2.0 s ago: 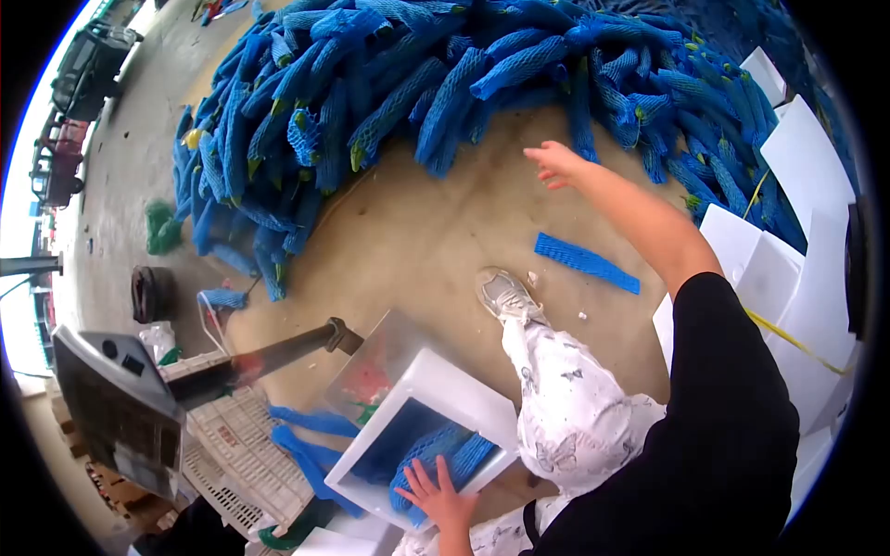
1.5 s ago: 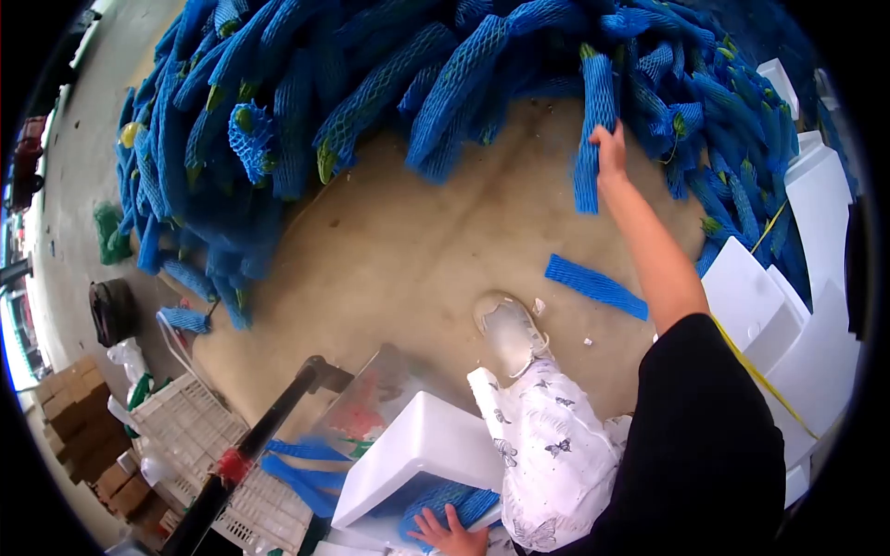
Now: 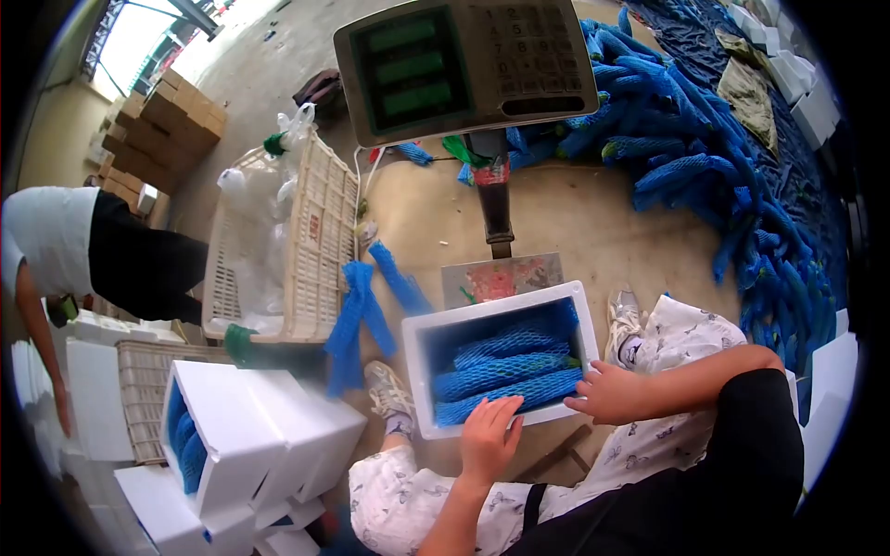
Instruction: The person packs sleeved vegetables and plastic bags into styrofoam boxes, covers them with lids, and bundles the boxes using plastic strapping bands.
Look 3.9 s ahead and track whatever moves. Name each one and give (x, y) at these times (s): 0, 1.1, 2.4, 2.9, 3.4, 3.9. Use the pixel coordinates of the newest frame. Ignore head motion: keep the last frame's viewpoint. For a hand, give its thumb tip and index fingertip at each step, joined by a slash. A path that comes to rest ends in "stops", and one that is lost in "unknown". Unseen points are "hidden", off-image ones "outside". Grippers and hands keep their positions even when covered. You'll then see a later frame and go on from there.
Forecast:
gourd in blue net sleeve: hidden (669, 195) (518, 326) stops
left hand: (520, 418)/(521, 399) (533, 350)/(514, 330) (512, 431)/(512, 426) (501, 374)/(485, 360) (498, 371)/(489, 362) (502, 371)/(491, 363)
right hand: (595, 418)/(568, 406) (676, 187)/(680, 190) (560, 463)/(549, 457) (557, 367)/(549, 346) (540, 349)/(549, 333) (528, 351)/(547, 328)

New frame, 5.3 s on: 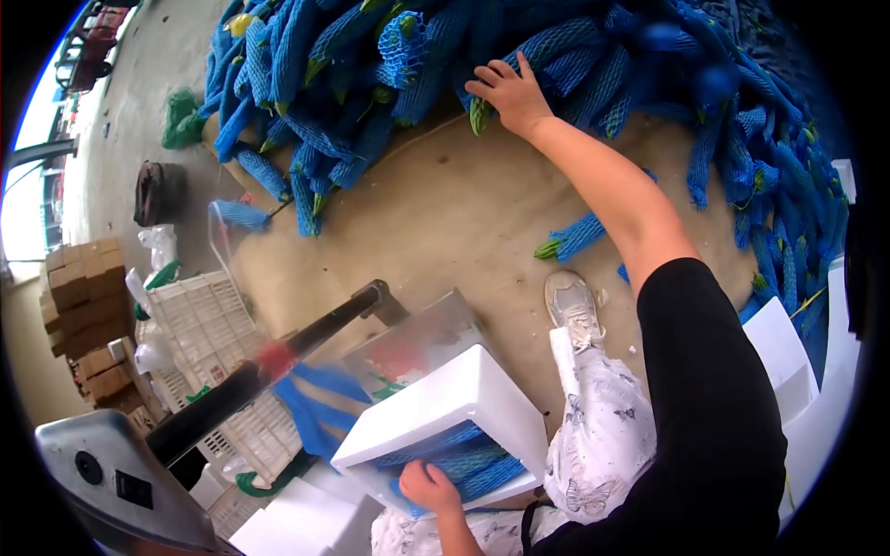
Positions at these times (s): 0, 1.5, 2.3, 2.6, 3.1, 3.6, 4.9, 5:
gourd in blue net sleeve: (535, 58) (401, 473) (418, 474) (420, 467) (415, 500) stops
left hand: (433, 466)/(423, 462) (438, 491)/(420, 488) (403, 481)/(381, 477) (397, 473)/(380, 463) (393, 512)/(367, 505) (422, 532)/(409, 529) (418, 482)/(400, 473) (417, 484)/(400, 476)
right hand: (497, 98)/(472, 87) (432, 473)/(385, 474) (430, 479)/(394, 482) (466, 458)/(455, 447) (474, 494)/(461, 494) (506, 539)/(498, 537) (442, 435)/(462, 404) (438, 446)/(456, 404)

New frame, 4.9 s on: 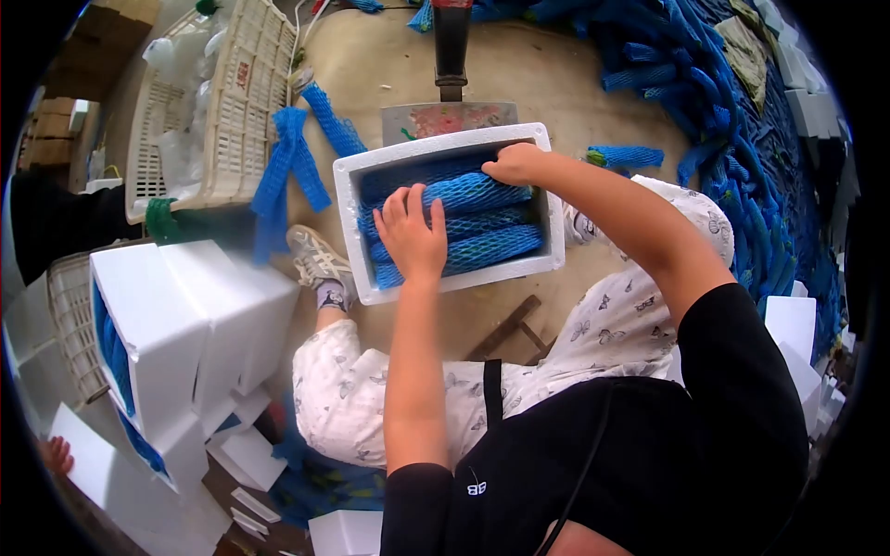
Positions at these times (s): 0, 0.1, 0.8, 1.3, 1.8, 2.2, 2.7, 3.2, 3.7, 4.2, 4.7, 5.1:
gourd in blue net sleeve: (431, 172) (431, 172) (468, 151) (664, 128) hidden hidden hidden hidden hidden hidden hidden hidden
gourd in blue net sleeve: (459, 195) (458, 194) (477, 188) (501, 172) hidden hidden hidden hidden (475, 196) (448, 206) stops
gourd in blue net sleeve: hidden hidden hidden (647, 74) (647, 74) (652, 96) (680, 137) (630, 109) stops
gourd in blue net sleeve: hidden hidden hidden hidden hidden hidden (673, 106) (668, 108) (610, 22) (431, 181) (445, 171) (445, 171)
left hand: (437, 203)/(421, 187) (435, 205)/(419, 190) (436, 194)/(422, 186) (503, 179)/(487, 167) (542, 210)/(521, 188) (495, 218)/(492, 202) (511, 215)/(497, 193) (494, 200)/(480, 171) (486, 195)/(461, 177) (485, 213)/(465, 197) (397, 285)/(384, 272) (413, 277)/(410, 264)
right hand: (485, 168)/(501, 166) (481, 171)/(499, 161) (510, 156)/(487, 123) (675, 180)/(673, 153) (632, 76)/(661, 84) (637, 95)/(659, 112) (670, 148)/(668, 152) (660, 109)/(661, 116) (620, 106)/(626, 36) (464, 190)/(436, 165) (521, 322)/(480, 315) (514, 314)/(492, 305)

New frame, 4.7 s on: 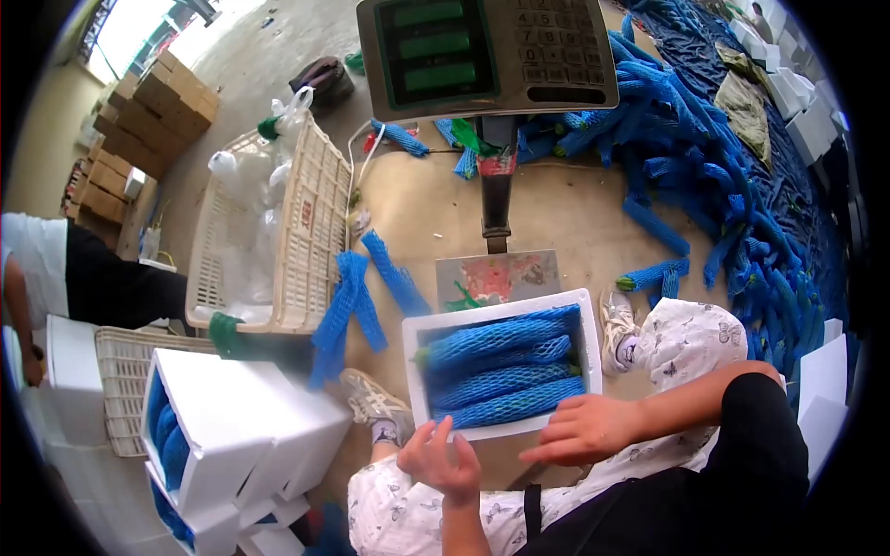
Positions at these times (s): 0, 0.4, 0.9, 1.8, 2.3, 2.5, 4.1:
gourd in blue net sleeve: (496, 336) (496, 336) (485, 341) (487, 363) (442, 412) (442, 412) hidden
left hand: (458, 434)/(448, 424) (471, 426)/(469, 416) (465, 376)/(440, 368) (463, 367)/(444, 348) (433, 399)/(410, 385) (392, 400)/(377, 384) unknown
right hand: (559, 459)/(526, 457) (555, 450)/(536, 445) (449, 363)/(419, 356) (517, 353)/(501, 342) (582, 362)/(587, 345) (586, 354)/(589, 347) unknown

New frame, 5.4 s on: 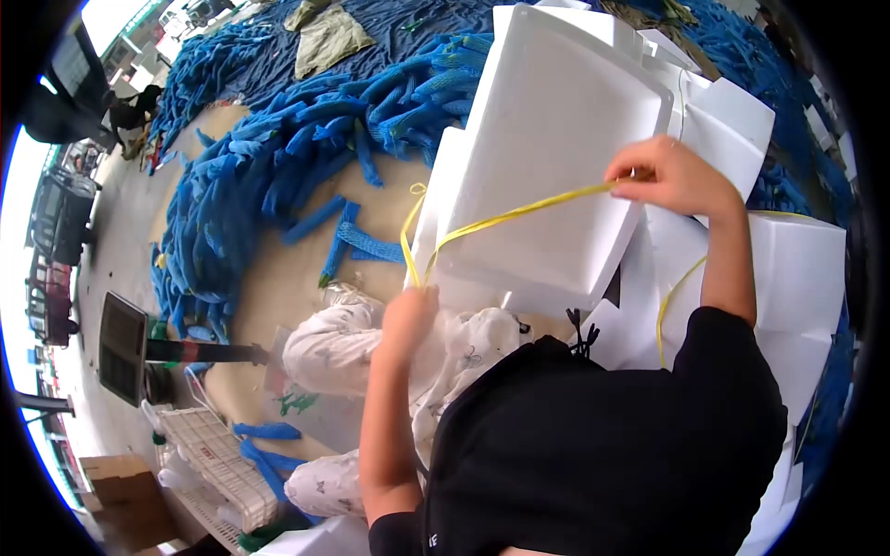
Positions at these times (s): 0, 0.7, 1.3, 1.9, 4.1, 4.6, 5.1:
empty white styrofoam box: (556, 160) (559, 223) (246, 255) (279, 427) (298, 425) stops
yellow plastic strapping band: (508, 215) (528, 320) (491, 215) (491, 215) hidden (270, 169) (365, 193)
empty white styrofoam box: (581, 237) (581, 237) (581, 237) (521, 221) outside stops
left hand: (433, 289)/(433, 297) (492, 330)/(475, 305) (303, 403)/(241, 409) (315, 460)/(325, 455) unknown
right hand: (623, 196)/(624, 189) (492, 226)/(496, 214) (324, 375)/(308, 363) (538, 153)/(553, 128) unknown

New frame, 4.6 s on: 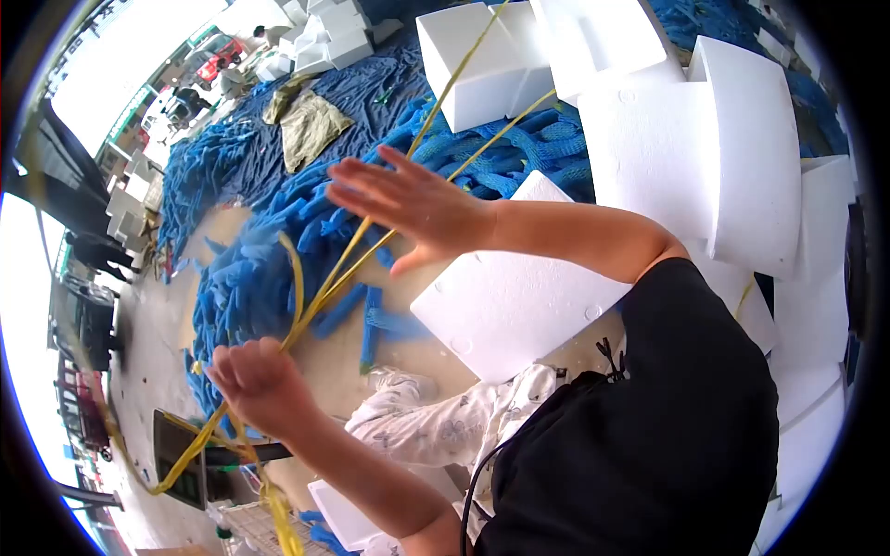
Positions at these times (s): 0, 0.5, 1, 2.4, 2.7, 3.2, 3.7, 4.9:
yellow plastic strapping band: (306, 317) (395, 323) (341, 403) (342, 538) (374, 539) (381, 523) (382, 539) (222, 532)
left hand: (204, 364)/(236, 385) (296, 333)/(314, 342) (319, 401)/(336, 387) outside/(284, 555) outside (354, 551)/(354, 530) outside (408, 501)/(398, 500)
right hand: (406, 274)/(341, 203) outside (300, 425)/(271, 406) (392, 524)/(385, 523) (350, 524)/(355, 520) (360, 536)/(342, 536) (341, 539)/outside (365, 469)/(358, 476)

